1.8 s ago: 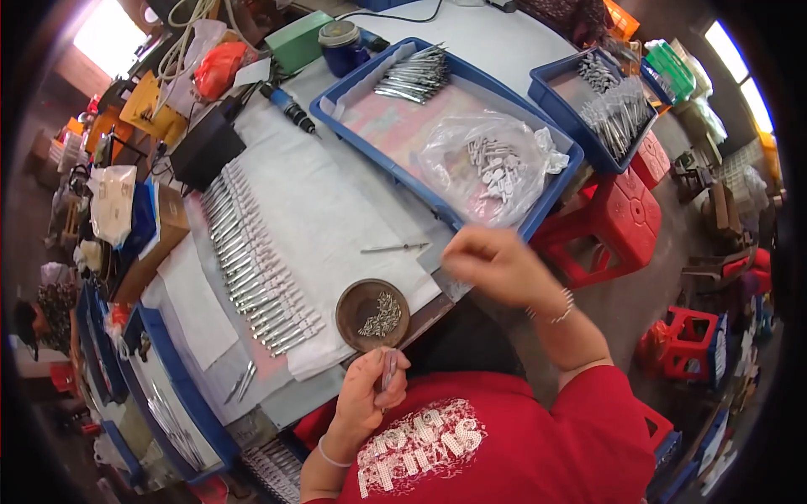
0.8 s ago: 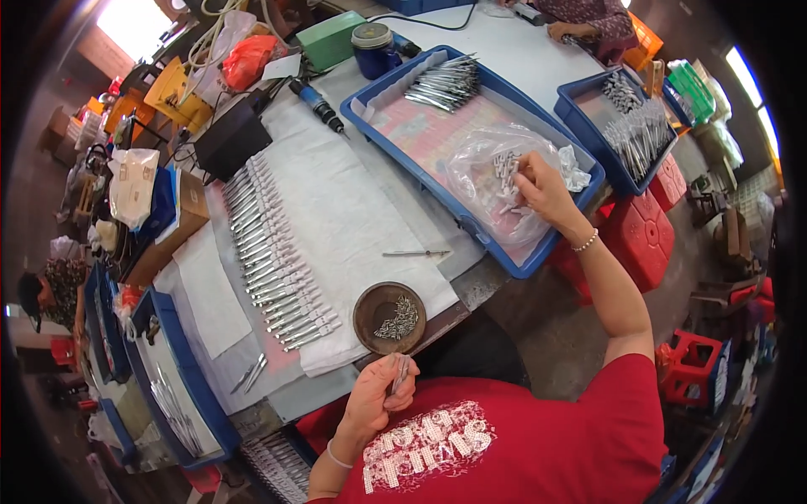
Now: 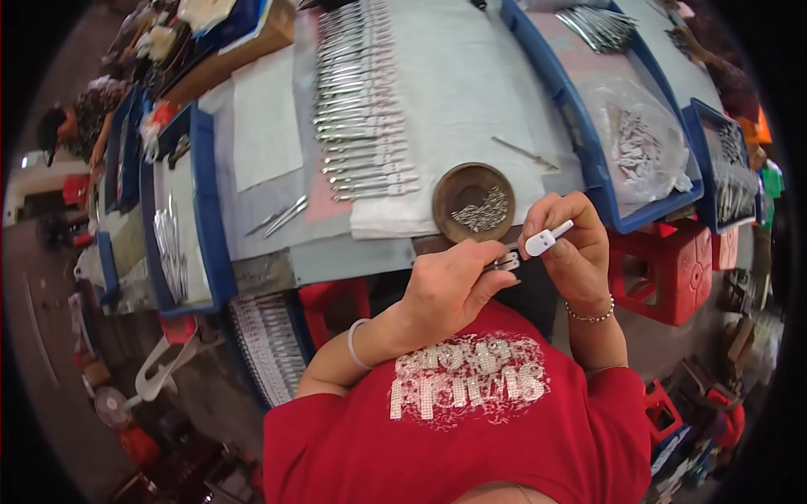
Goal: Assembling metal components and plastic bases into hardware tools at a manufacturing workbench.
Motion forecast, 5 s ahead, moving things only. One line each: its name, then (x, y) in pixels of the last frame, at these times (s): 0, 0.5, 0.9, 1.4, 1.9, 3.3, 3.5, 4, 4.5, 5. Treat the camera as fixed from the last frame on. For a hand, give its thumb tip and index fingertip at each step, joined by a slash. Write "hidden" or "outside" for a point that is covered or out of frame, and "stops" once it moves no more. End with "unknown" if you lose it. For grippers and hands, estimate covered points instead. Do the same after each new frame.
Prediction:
pair of metal compass legs: (497, 265) (454, 298) (447, 279) hidden hidden (446, 295) (439, 292) (422, 284) (426, 286) (426, 294)
white plastic compass head: (543, 241) (483, 254) (468, 248) hidden hidden (459, 253) (455, 254) (433, 239) (437, 247) (433, 258)
left hand: (507, 274)/(502, 252) (452, 263)/(475, 297) (450, 250)/(458, 276) (462, 231)/(472, 260) (468, 237)/(472, 267) (445, 242)/(466, 264) unknown
right hand: (557, 246)/(551, 225) (496, 257)/(488, 240) (474, 250)/(464, 230) (536, 185)/(517, 193) (479, 172)/(470, 187) (449, 158)/(442, 176) (441, 160)/(436, 179) (522, 161)/(512, 161) (460, 169)/(449, 174) (414, 174)/(406, 185)

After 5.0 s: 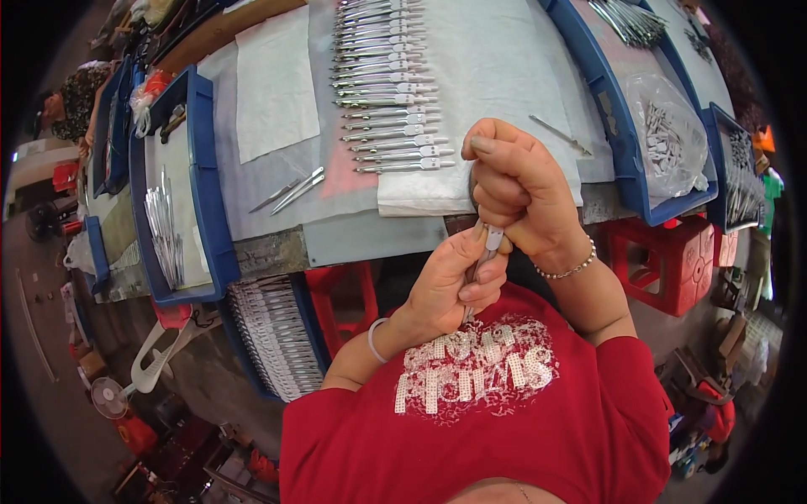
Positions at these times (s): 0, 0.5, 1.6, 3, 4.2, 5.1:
pair of metal compass legs: (477, 277) (482, 279) (449, 270) (467, 253) (476, 265) (450, 268)
white plastic compass head: (494, 238) (496, 231) (459, 223) (477, 215) (493, 222) (464, 226)
left hand: (474, 227)/(502, 247) (475, 220)/(503, 244) (442, 221)/(472, 230) (464, 214)/(481, 235) (475, 225)/(502, 225) (443, 223)/(475, 235)
right hand: (486, 143)/(474, 154) (481, 129)/(474, 140) (529, 189)/(527, 180) (494, 222)/(487, 205) (481, 235)/(476, 227) (516, 190)/(519, 186)

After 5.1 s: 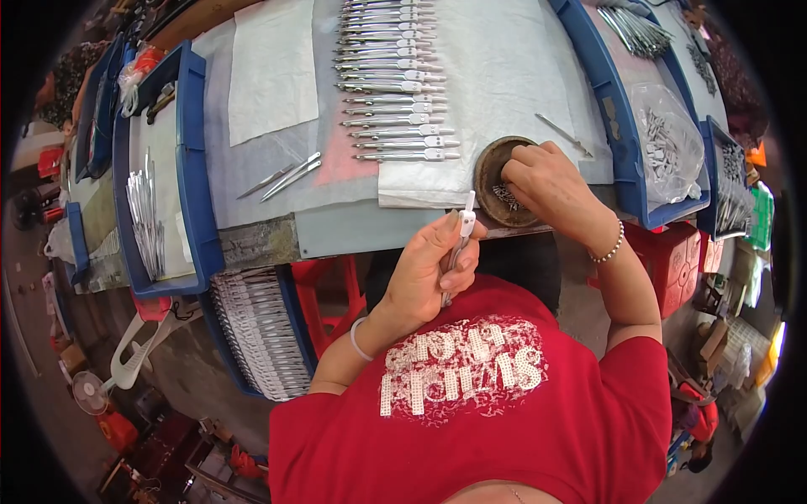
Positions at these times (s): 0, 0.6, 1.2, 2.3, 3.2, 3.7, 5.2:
pair of metal compass legs: (453, 263) (453, 257) (463, 250) (465, 249) (468, 268) (465, 273) (378, 84)
white plastic compass head: (468, 220) (469, 215) (481, 209) (480, 210) (486, 224) (481, 228) hidden
tiny metal screw: hidden (521, 168) (530, 176) (488, 209) hidden hidden hidden
left hand: (446, 216)/(479, 230) (453, 214)/(479, 225) (463, 206)/(489, 219) (459, 199)/(485, 222) (468, 218)/(494, 236) (463, 220)/(487, 237) outside
right hand: (518, 186)/(522, 182) (533, 171)/(535, 166) (541, 183)/(543, 173) (500, 212)/(503, 207) (496, 197)/(482, 191) (488, 129)/(478, 148) (422, 100)/(416, 95)

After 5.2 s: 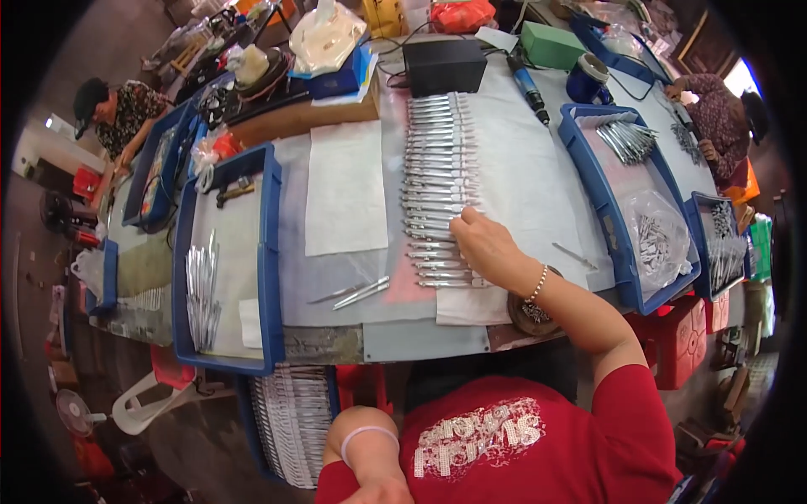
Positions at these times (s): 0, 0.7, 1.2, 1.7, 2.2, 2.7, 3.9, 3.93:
plain tapered metal compass leg: (338, 292) (338, 292) (338, 292) (338, 292) (338, 292) hidden (498, 352) (499, 353)
right hand: (468, 239)/(464, 235) (509, 324)/(508, 311) (497, 346)/(496, 335) (489, 348)/(487, 338) (482, 355)/(481, 346) (475, 369)/(470, 360) (499, 352)/(493, 351) (499, 354)/(492, 353)

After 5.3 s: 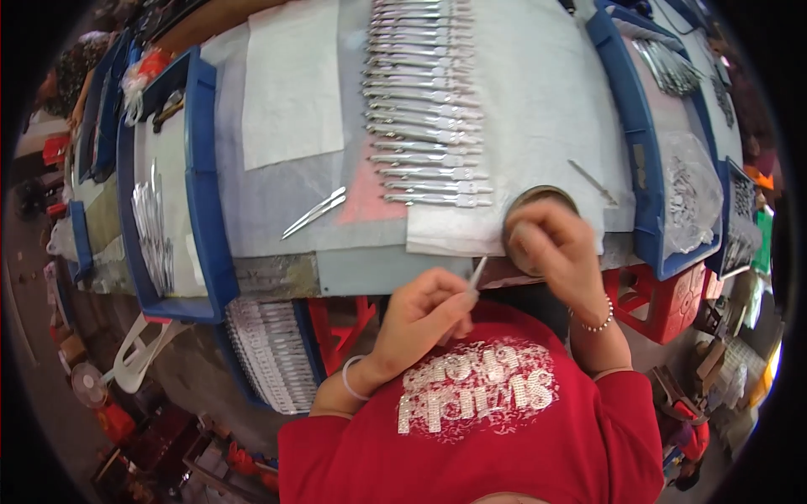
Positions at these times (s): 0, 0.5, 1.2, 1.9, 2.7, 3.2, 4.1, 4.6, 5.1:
plain tapered metal compass leg: (474, 280) (418, 321) (507, 325) (506, 346) (502, 336) (505, 343) (535, 347) (538, 337) (532, 328)
metal compass leg with thumbscrew: (593, 181) (571, 221) (515, 302) (516, 322) (511, 314) (515, 317) (535, 325) (535, 318) (532, 312)
left hand: (465, 299)/(464, 296) (410, 328)/(410, 311) (495, 326)/(501, 308) (497, 342)/(502, 331) (518, 291)/(511, 293) (537, 300)/(521, 298) (556, 305)/(540, 303) (550, 291)/(539, 292) (543, 286)/(537, 290)
right hand: (520, 229)/(520, 225) (600, 180)/(598, 169) (514, 317)/(519, 307) (508, 339)/(516, 333) (514, 254)/(521, 265) (535, 261)/(538, 270) (550, 272)/(553, 280) unknown

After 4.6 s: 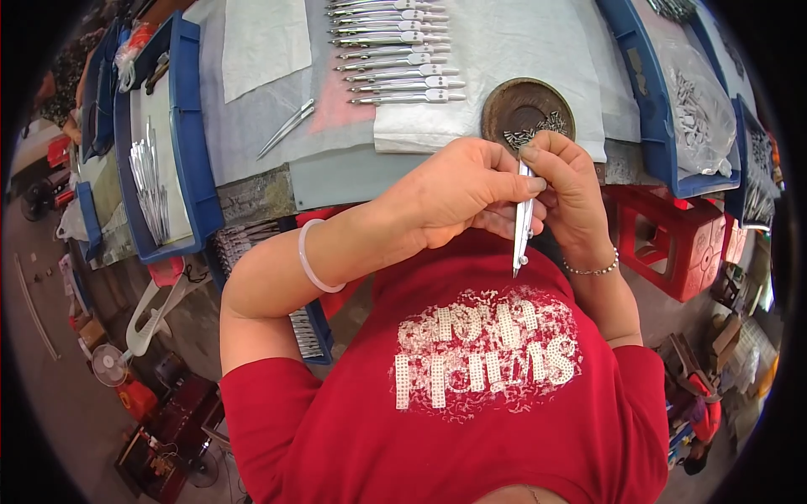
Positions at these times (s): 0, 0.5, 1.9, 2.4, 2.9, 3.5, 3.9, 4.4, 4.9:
plain tapered metal compass leg: (520, 219) (517, 215) (447, 185) (443, 156) (439, 177) (479, 182) (506, 182) (514, 194) (495, 231)
metal compass leg with thumbscrew: (527, 220) (525, 217) (552, 40) stops
metal compass leg with thumbscrew: hidden hidden hidden hidden (652, 42) (534, 203) (516, 203) (526, 194) (503, 232)
left hand: (537, 178)/(526, 182) (529, 174)/(524, 182) (439, 164)/(445, 159) (435, 137)/(439, 134) (439, 155)/(446, 151) (486, 190)/(494, 175) (503, 203)/(512, 186) (507, 222)/(513, 211) (512, 197)/(507, 202)

